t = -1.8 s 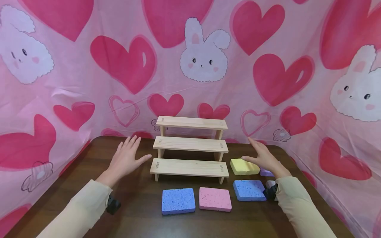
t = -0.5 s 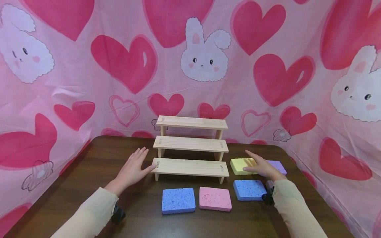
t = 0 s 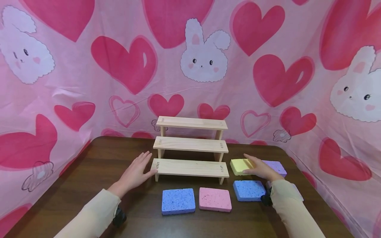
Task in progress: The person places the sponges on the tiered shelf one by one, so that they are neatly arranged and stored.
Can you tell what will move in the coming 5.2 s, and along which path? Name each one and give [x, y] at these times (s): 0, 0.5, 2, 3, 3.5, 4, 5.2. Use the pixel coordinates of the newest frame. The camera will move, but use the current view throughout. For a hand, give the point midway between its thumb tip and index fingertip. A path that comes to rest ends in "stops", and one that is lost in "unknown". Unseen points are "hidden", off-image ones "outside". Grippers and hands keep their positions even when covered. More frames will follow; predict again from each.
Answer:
yellow sponge: [243, 167] [243, 167] [243, 168] [246, 161] [248, 154] [249, 147] [237, 130]
right hand: [245, 164] [243, 167] [241, 170] [245, 162] [248, 155] [249, 148] [238, 131]

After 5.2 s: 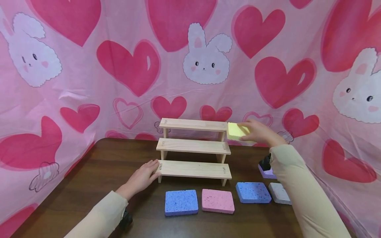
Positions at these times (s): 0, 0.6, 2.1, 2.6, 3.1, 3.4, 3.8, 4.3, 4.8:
yellow sponge: [239, 132] [228, 128] [201, 124] [193, 124] [188, 125] [186, 125] stops
right hand: [240, 133] [228, 129] [199, 125] [190, 126] [186, 127] [184, 126] [186, 127] stops

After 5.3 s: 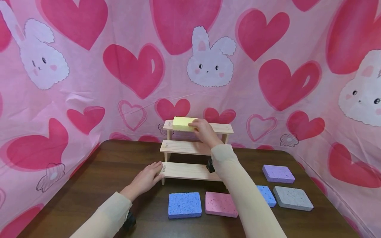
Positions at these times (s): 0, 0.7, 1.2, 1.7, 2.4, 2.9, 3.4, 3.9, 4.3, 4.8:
right hand: [190, 127] [188, 127] [188, 126] [189, 126] [197, 124] [202, 127] [209, 132] [221, 140] [231, 142] [242, 142]

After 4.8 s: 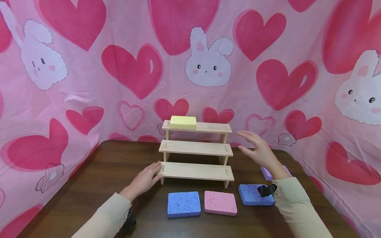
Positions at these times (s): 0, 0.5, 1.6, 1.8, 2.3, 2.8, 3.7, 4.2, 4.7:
right hand: [240, 141] [253, 144] [271, 156] [272, 160] [273, 172] stops

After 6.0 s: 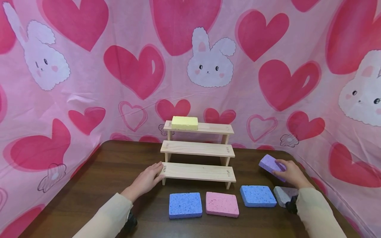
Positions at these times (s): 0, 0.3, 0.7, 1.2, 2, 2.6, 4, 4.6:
purple sponge: [274, 167] [273, 160] [270, 150] [265, 140] [248, 128] [237, 124] [217, 126] [215, 127]
right hand: [277, 169] [276, 161] [273, 152] [268, 142] [251, 130] [239, 126] [218, 128] [216, 129]

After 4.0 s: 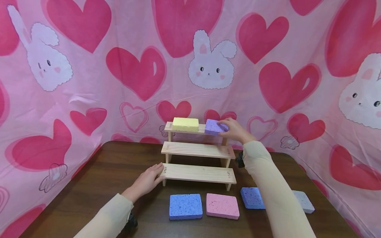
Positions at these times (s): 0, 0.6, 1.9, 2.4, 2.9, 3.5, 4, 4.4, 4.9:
right hand: [219, 129] [217, 130] [218, 128] [225, 128] [237, 136] [257, 152] [275, 165] [284, 175] [287, 187]

